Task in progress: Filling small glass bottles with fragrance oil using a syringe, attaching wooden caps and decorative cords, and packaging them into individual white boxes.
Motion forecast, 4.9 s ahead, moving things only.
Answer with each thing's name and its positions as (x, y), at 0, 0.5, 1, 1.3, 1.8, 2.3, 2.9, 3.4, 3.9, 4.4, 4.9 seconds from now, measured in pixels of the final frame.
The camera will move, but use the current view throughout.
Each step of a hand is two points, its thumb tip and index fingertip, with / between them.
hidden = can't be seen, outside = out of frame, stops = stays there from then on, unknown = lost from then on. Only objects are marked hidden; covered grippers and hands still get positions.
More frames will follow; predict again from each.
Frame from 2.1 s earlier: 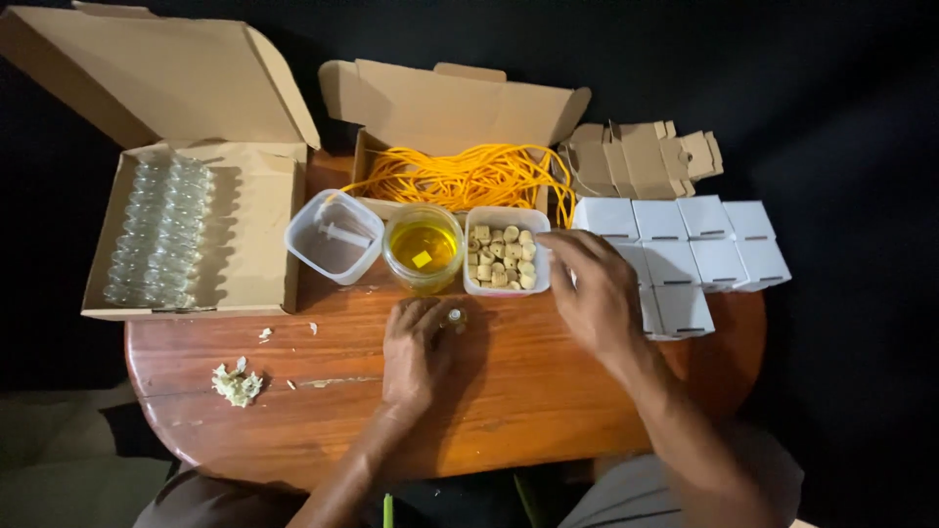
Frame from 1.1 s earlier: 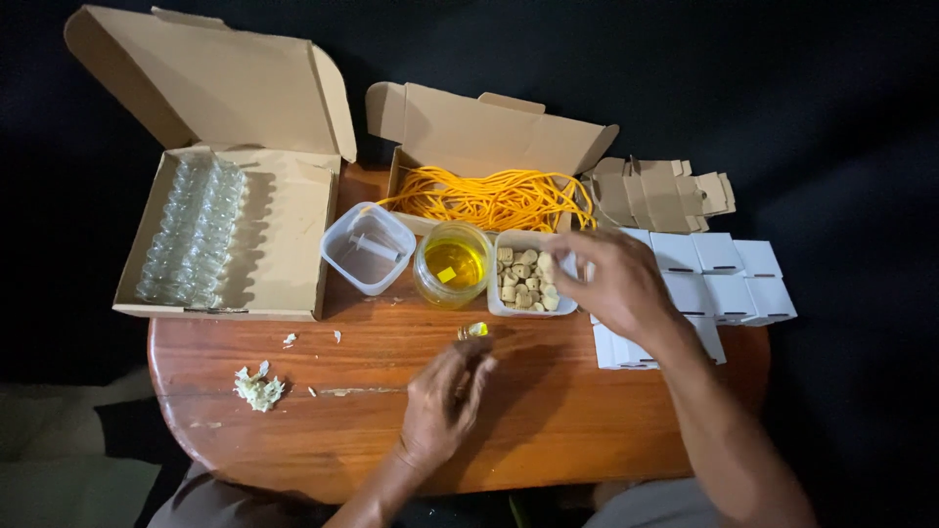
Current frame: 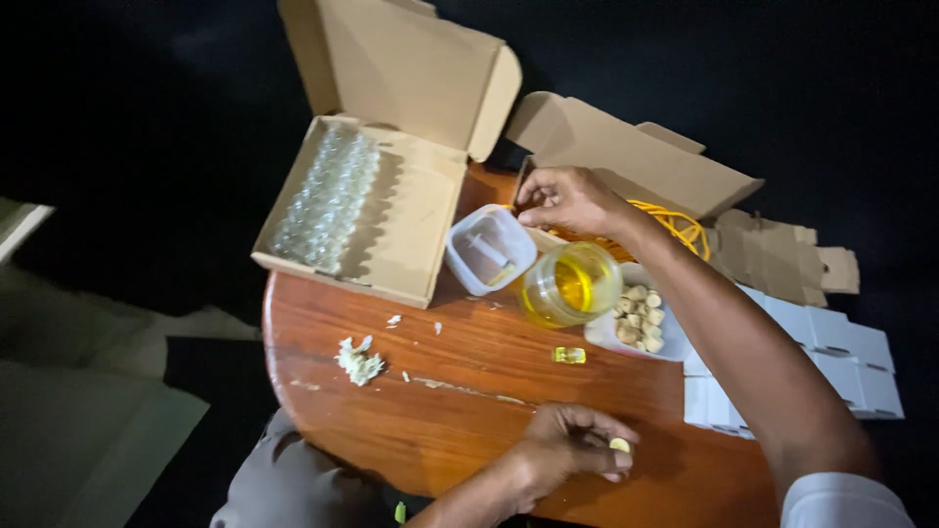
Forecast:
wooden bottle cap: (619, 446) (618, 443) (585, 410) (568, 393) (555, 382) (574, 396) (594, 423) (602, 430) (621, 439) (605, 433) (629, 444)
short orange cord: hidden hidden (736, 216) (635, 399) (617, 414) (571, 422) (722, 475) (730, 479) (726, 476) (723, 473) (707, 474)
left hand: (631, 462)/(635, 440) (631, 456)/(634, 440) (613, 424)/(613, 438) (566, 384)/(584, 398) (555, 384)/(561, 380) (573, 398)/(569, 386) (593, 427)/(599, 412) (608, 436)/(608, 421) (646, 453)/(638, 434) (618, 441)/(605, 426) (651, 467)/(644, 440)
right hand: (521, 221)/(519, 205) (513, 215)/(517, 221) (777, 233)/(771, 249) (661, 410)/(655, 414) (636, 428)/(642, 436) (589, 413)/(587, 397) (644, 448)/(634, 445) (649, 449)/(641, 450) (644, 448)/(635, 443) (645, 449)/(636, 444) (630, 444)/(619, 447)

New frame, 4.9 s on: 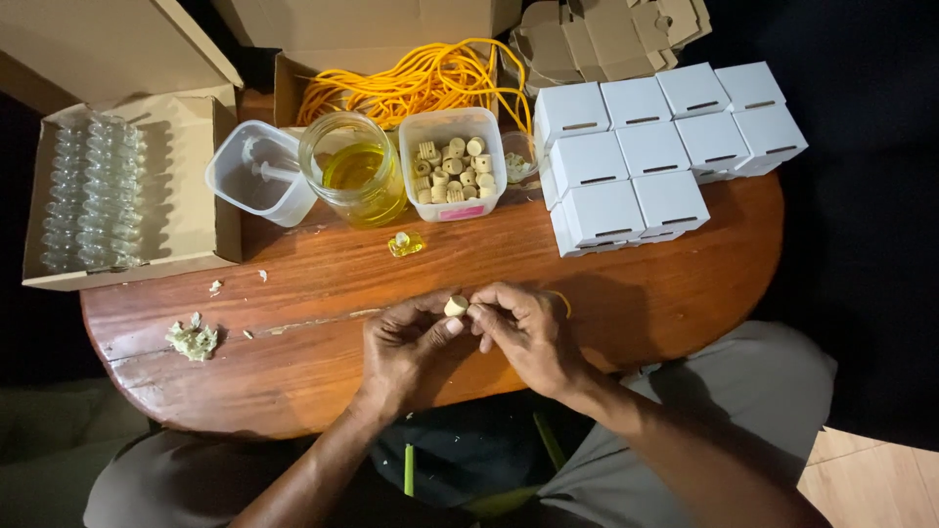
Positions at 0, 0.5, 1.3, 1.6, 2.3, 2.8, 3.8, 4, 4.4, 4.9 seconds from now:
wooden bottle cap: (456, 305) (456, 324) (457, 317) (461, 314) (464, 315) (467, 321) (467, 320) (462, 315) stops
short orange cord: (563, 301) (541, 295) (501, 286) (508, 285) (510, 282) (516, 281) (514, 280) (514, 281) (508, 282) (486, 283)
left hand: (484, 319)/(475, 295) (473, 341)/(455, 313) (470, 330)/(462, 304) (465, 320)/(465, 306) (450, 304)/(467, 314) (455, 307)/(472, 318) (453, 308)/(462, 314) (450, 305)/(458, 312) (452, 304)/(459, 312) (457, 302)/(463, 306)

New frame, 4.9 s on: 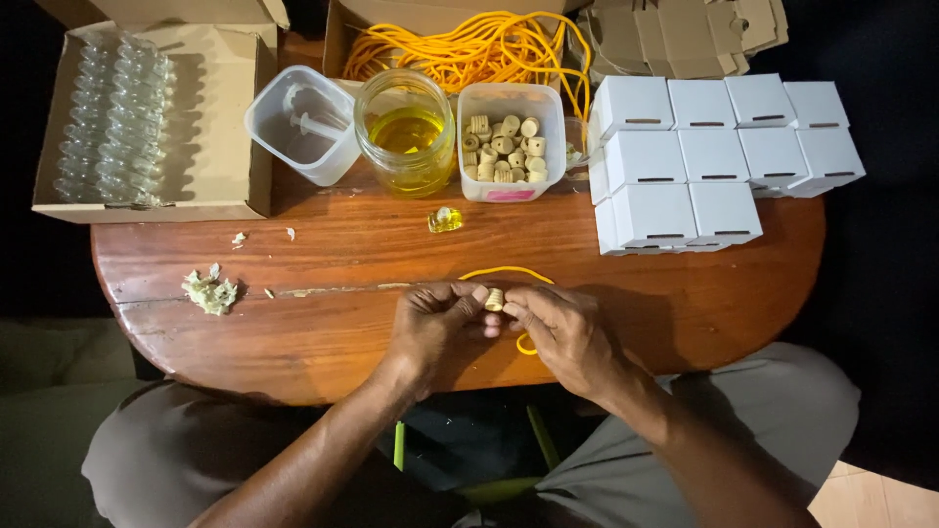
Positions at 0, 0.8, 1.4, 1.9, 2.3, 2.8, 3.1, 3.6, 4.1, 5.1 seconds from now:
wooden bottle cap: (494, 299) (504, 312) (540, 292) (575, 274) (586, 268) (556, 281) (534, 290) (493, 309) (483, 297) hidden
short orange cord: (528, 273) (514, 275) (519, 276) (529, 274) (556, 254) (522, 360) (519, 371) (509, 356) (493, 334) (457, 291)
left hand: (494, 288)/(498, 293) (488, 311)/(497, 305) (492, 319)/(499, 312) (422, 279)/(417, 278) (425, 272)/(416, 276) (506, 333)/(522, 311) (508, 336)/(514, 322) (495, 312)/(500, 292) (485, 295)/(496, 290) (392, 286)/(387, 282)
right hand: (511, 302)/(497, 307) (490, 321)/(491, 314) (494, 324)/(504, 320) (568, 293)/(562, 278) (581, 282)/(576, 266) (511, 325)/(516, 330) (498, 332)/(504, 340) (491, 326)/(493, 325) (497, 320)/(511, 339) (525, 291)/(526, 314)

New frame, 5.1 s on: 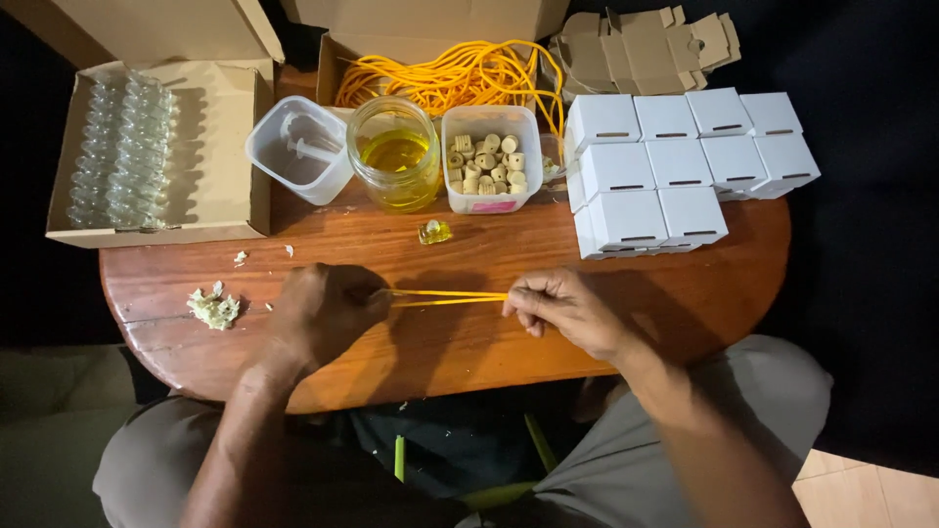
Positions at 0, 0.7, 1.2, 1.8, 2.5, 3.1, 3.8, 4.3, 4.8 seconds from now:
short orange cord: (448, 296) (428, 277) (424, 287) (433, 276) (428, 283) (419, 288) (401, 297) stops
left hand: (387, 294)/(382, 291) (389, 299)/(375, 293) (375, 284)/(361, 281) (371, 279)/(354, 278) (373, 281)/(352, 284) (367, 293)/(352, 283) (482, 317)/(482, 314) (492, 312)/(485, 329) (482, 314)/(481, 330)
right hand: (511, 294)/(513, 315) (523, 275)/(508, 260) (481, 317)/(491, 319) (508, 279)/(502, 269) (506, 289)/(498, 284) (501, 289)/(509, 300) (507, 300)/(499, 292) (501, 303)/(492, 286) (496, 304)/(482, 298)

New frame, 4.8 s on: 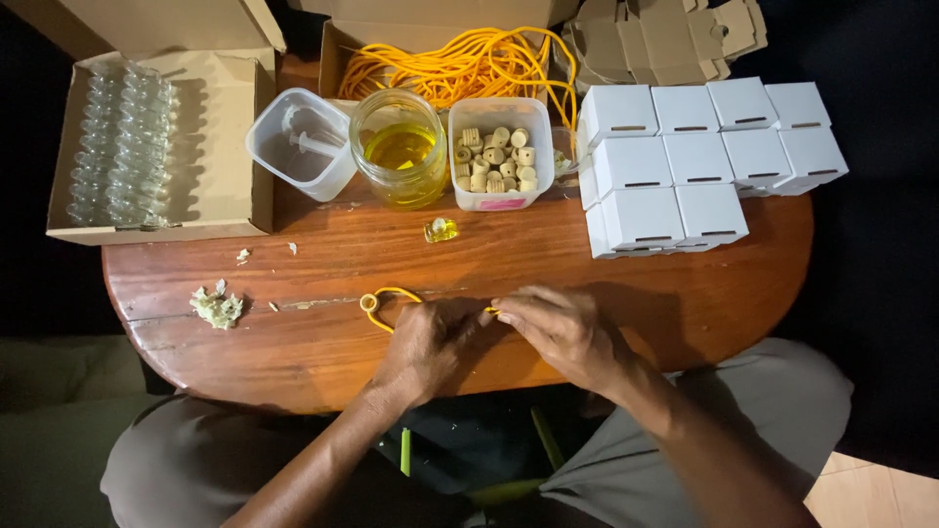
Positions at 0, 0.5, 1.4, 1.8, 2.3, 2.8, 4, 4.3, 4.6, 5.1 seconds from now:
left hand: (489, 316)/(487, 333) (506, 309)/(511, 310) (503, 303)/(488, 315) (505, 301)/(501, 305) (507, 302)/(498, 310) (505, 296)/(527, 273) (506, 299)/(498, 303) (503, 295)/(525, 274) (504, 295)/(523, 273) (502, 299)/(505, 296)
right hand: (503, 307)/(489, 301) (516, 302)/(497, 297) (506, 157)/(511, 165) (515, 146)/(490, 133) (497, 190)/(482, 175) (518, 145)/(500, 148) (503, 157)/(512, 171) (519, 142)/(492, 155) (511, 149)/(514, 160) (503, 146)/(502, 148)

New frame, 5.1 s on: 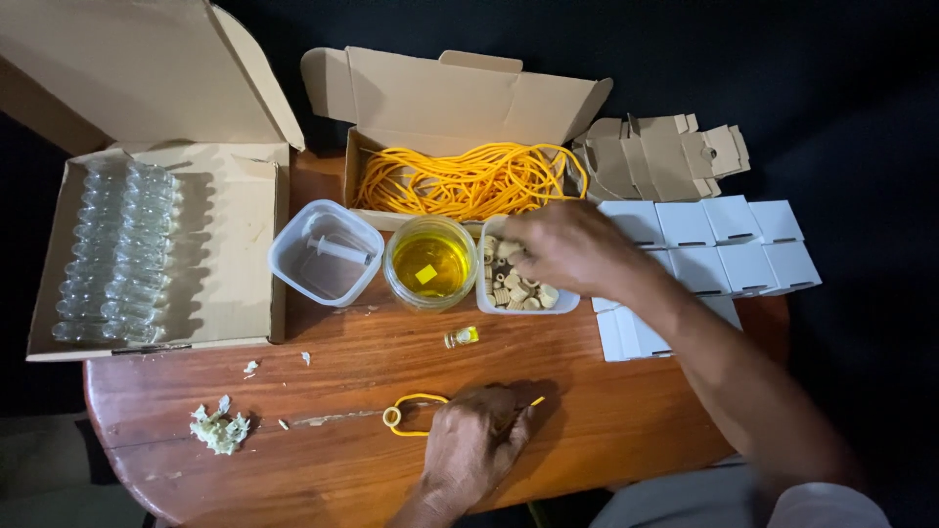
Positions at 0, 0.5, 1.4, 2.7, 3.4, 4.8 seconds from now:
small wooden bead: hidden hidden hidden hidden (559, 349) (540, 391)
left hand: (525, 413)/(527, 408) (529, 412)/(523, 413) (531, 413)/(537, 404) (526, 416)/(543, 391) (532, 413)/(526, 409) (532, 413)/(525, 413)
right hand: (521, 254)/(520, 256) (521, 250)/(532, 275) (570, 236)/(572, 251) (526, 256)/(520, 273) (560, 351)/(552, 347) (545, 396)/(540, 383)

